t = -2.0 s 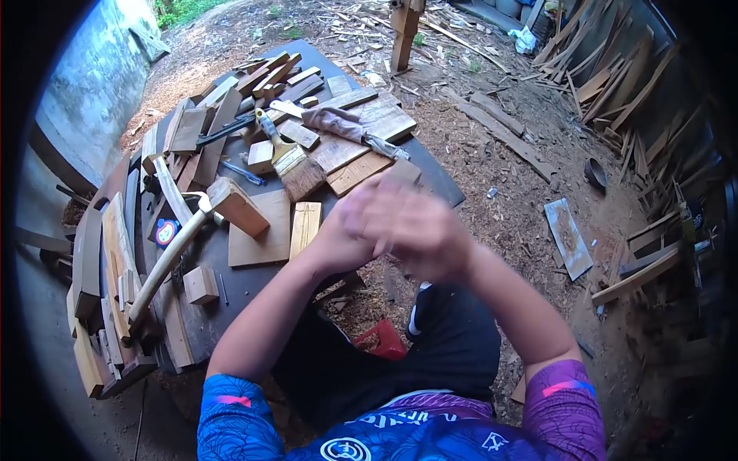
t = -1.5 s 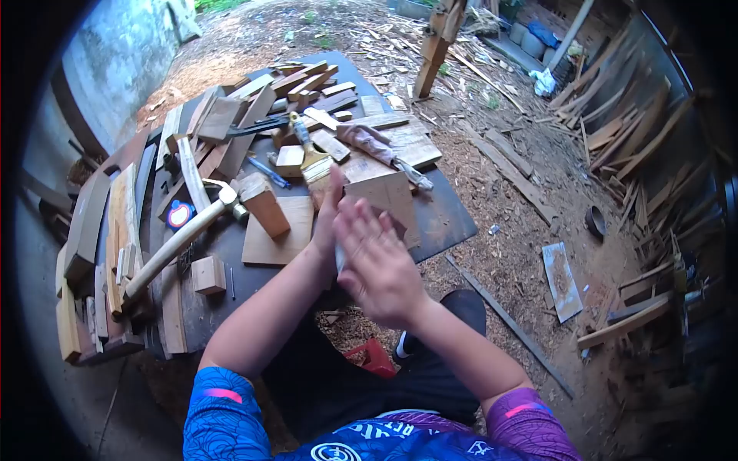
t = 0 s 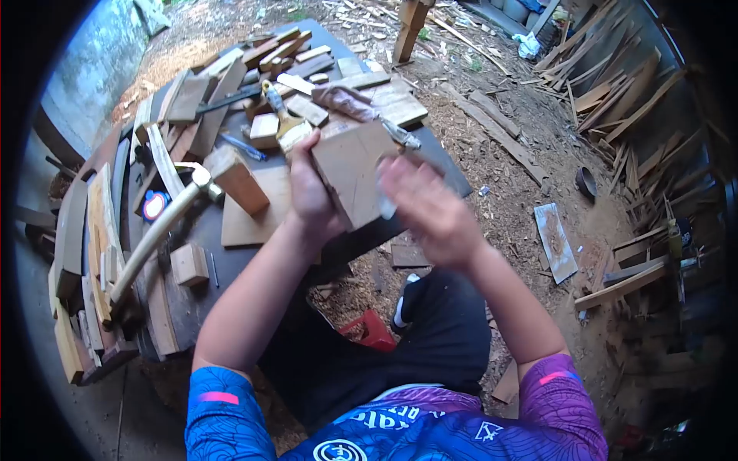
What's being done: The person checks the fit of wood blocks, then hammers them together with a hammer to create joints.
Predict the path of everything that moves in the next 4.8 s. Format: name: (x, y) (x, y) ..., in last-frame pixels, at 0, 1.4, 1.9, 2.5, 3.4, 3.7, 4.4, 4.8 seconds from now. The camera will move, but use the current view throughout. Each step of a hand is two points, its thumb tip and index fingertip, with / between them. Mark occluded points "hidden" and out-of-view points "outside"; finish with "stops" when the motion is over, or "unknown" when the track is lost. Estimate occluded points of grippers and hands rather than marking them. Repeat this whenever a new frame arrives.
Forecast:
square brown wood block: (357, 173) (376, 151) (376, 151) (374, 185) (386, 180) (384, 173) (360, 131) (380, 173)
curled reddish-brown sandpaper: (387, 194) (398, 115) (364, 199) (516, 211) (482, 195) (351, 215) (409, 133) (338, 129)
left hand: (310, 131)/(374, 131) (331, 143)/(388, 135) (300, 127)/(386, 135) (291, 125)/(400, 141) (335, 136)/(400, 151) (339, 133)/(383, 153) (313, 139)/(364, 118) (316, 114)/(381, 142)
right hand: (401, 214)/(381, 180) (374, 157)/(366, 116) (361, 235)/(330, 214) (535, 237)/(522, 184) (489, 205)/(475, 165) (345, 259)/(317, 233) (418, 108)/(407, 106) (413, 152)/(405, 129)

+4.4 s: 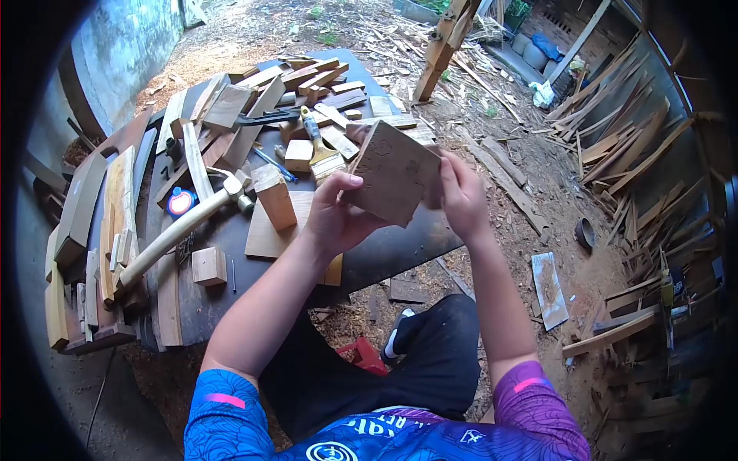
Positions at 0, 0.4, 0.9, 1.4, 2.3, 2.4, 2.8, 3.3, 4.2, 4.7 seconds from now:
square brown wood block: (392, 173) (404, 212) (401, 220) (384, 239) (372, 272) (369, 278) (378, 277) (452, 296) (396, 262) (376, 257)
curled reddish-brown sandpaper: (431, 179) (370, 167) stops
small yellow wood slat: (331, 269) (331, 269) (331, 269) (331, 269) (331, 269) (331, 269) (331, 269) (331, 269) (351, 237) (345, 241)
left hand: (353, 174)/(395, 161) (357, 152)/(406, 183) (383, 179)/(402, 201) (346, 147)/(393, 186) (352, 150)/(386, 217) (354, 151)/(387, 219) (356, 152)/(392, 217) (335, 239)/(330, 216) (357, 263)/(341, 250) (350, 268)/(339, 259)
right hand: (443, 159)/(433, 154) (435, 198)/(429, 175) (423, 267)/(447, 200) (367, 294)/(434, 242) (357, 324)/(418, 262) (351, 328)/(419, 264) (362, 313)/(435, 243) (487, 298)/(459, 277) (411, 277)/(423, 246) (382, 297)/(415, 235)

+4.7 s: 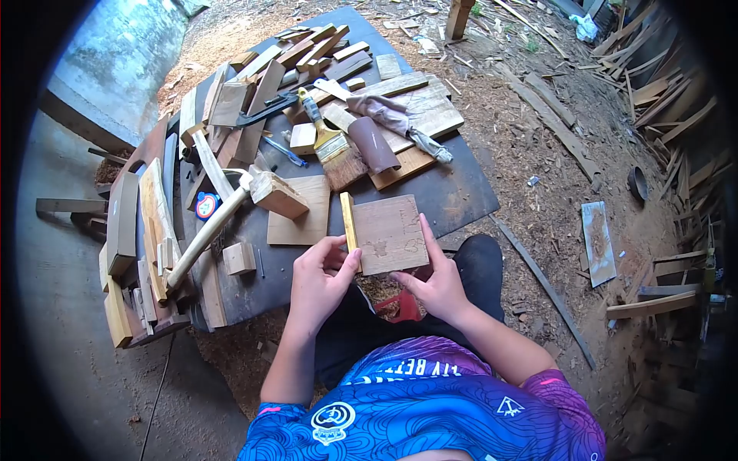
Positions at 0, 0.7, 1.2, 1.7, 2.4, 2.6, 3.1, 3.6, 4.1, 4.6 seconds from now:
small yellow wood slat: (402, 166) (398, 167) (393, 175) (415, 163) (422, 212) (424, 214) (424, 216) (425, 218) (421, 212) (419, 212)
left hand: (357, 253)/(350, 242) (360, 266)/(347, 235) (360, 270)/(349, 245) (361, 267)/(351, 240) (364, 269)/(351, 242) (365, 267)/(350, 242) (364, 267)/(350, 242) (364, 266)/(350, 242) (366, 269)/(351, 244) (361, 275)/(352, 245)
right hand: (391, 276)/(426, 212) (423, 184)/(417, 164) (413, 190)/(410, 162) (425, 187)/(424, 152) (421, 244)/(429, 213) (427, 261)/(429, 218) (433, 257)/(416, 219) (428, 263)/(418, 223) (430, 256)/(428, 211) (436, 245)/(426, 214)

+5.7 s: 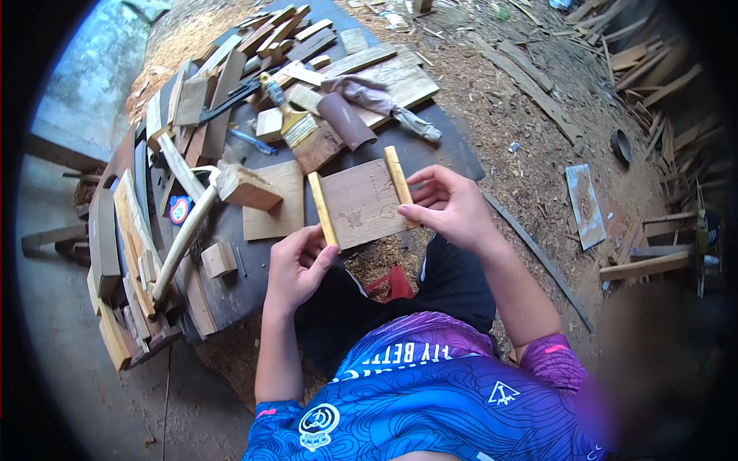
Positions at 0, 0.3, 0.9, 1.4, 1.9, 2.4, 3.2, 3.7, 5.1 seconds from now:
small yellow wood slat: (323, 211) (321, 210) (320, 211) (322, 212) (323, 211) (323, 210) (323, 210) (324, 214) (335, 173)
small yellow wood slat: (400, 186) (403, 186) (435, 179) (411, 186) (400, 185) (401, 185) (400, 185) (400, 186) (433, 206)
left hand: (335, 249)/(328, 230) (334, 246)/(328, 231) (331, 245)/(325, 230) (329, 245)/(326, 228) (335, 246)/(329, 231) (339, 248)/(329, 229) (340, 251)/(329, 228) (346, 257)/(331, 230) (325, 202)/(318, 186)
right hand: (402, 212)/(408, 187) (405, 208)/(408, 186) (450, 183)/(441, 165) (406, 200)/(417, 185) (400, 189)/(401, 171) (402, 197)/(404, 176) (418, 235)/(404, 179) (413, 227)/(405, 179) (440, 223)/(445, 212)

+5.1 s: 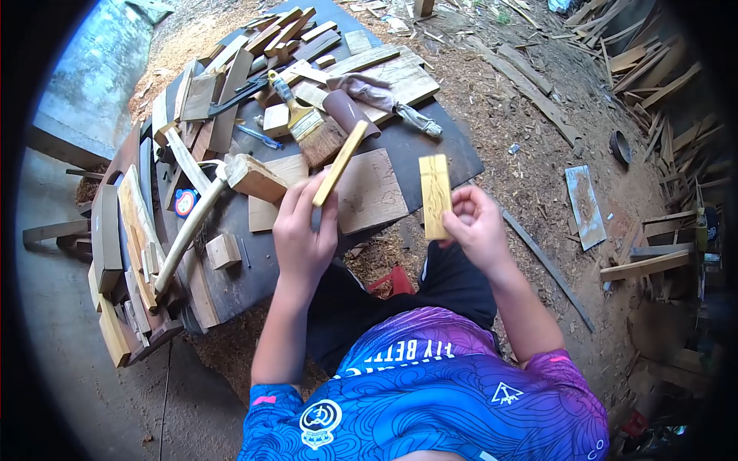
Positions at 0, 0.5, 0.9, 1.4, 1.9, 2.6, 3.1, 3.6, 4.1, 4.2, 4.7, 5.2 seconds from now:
square brown wood block: (369, 191) (372, 201) (364, 200) (362, 201) (361, 197) (358, 207) stops
curled reddish-brown sandpaper: (349, 114) (357, 123) (388, 132) stops
small yellow wood slat: (340, 163) (331, 188) (312, 209) (321, 208) (322, 206) (319, 199) (319, 194) stops
small yellow wood slat: (435, 197) (419, 195) (407, 187) (403, 188) (400, 178) (400, 205) stops
left hand: (330, 190)/(324, 175) (332, 221)/(326, 212) (321, 236)/(313, 237) (335, 250)/(319, 210) (339, 246)/(319, 208) (321, 242)/(310, 205) (317, 236)/(308, 207) (318, 233)/(309, 207) (317, 233)/(309, 206) (316, 233)/(309, 206) (317, 233)/(310, 207) (338, 244)/(311, 205)
right hand: (441, 214)/(446, 204) (412, 211)/(422, 198) (404, 213)/(416, 195) (408, 232)/(397, 190) (411, 224)/(394, 185) (410, 234)/(396, 210) (409, 235)/(397, 213) (411, 233)/(399, 211) (409, 233)/(399, 212) (409, 234)/(399, 213) (410, 233)/(399, 214) (412, 224)/(414, 196)

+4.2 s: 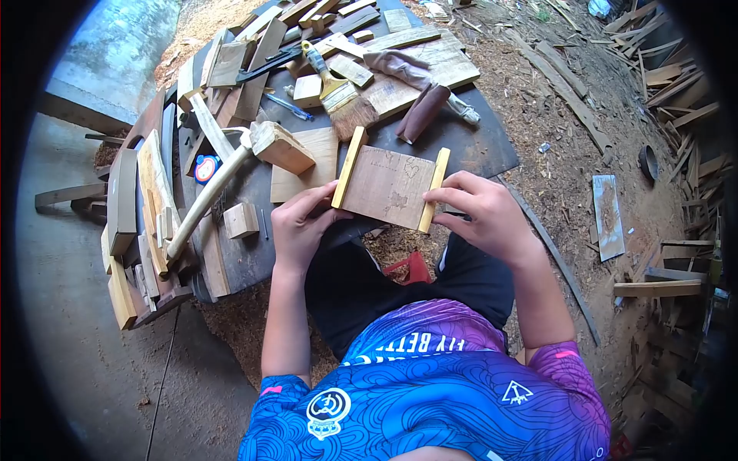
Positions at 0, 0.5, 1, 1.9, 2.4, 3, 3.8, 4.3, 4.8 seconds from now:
square brown wood block: (389, 186) (389, 187) (387, 186) (403, 188) (383, 170) (377, 169) (387, 164) (388, 172) (390, 170)
small yellow wood slat: (348, 167) (348, 168) (345, 169) (375, 141) (389, 128) stops
small yellow wood slat: (434, 190) (434, 191) (436, 190) (427, 214) (393, 210) (391, 199) (399, 200) (405, 210) (410, 208)
left hand: (341, 210)/(335, 181) (341, 211)/(336, 182) (363, 224)/(338, 180) (395, 182)/(350, 149) (392, 211)/(359, 123) (373, 225)/(358, 115) (381, 218)/(360, 116) (384, 222)/(359, 117) (386, 225)/(358, 119)
right hand: (438, 221)/(430, 198) (439, 220)/(430, 200) (441, 212)/(446, 183) (422, 223)/(416, 207) (388, 219)/(383, 202) (380, 223)/(381, 190) (387, 216)/(391, 204) (407, 224)/(404, 202) (401, 223)/(405, 194)

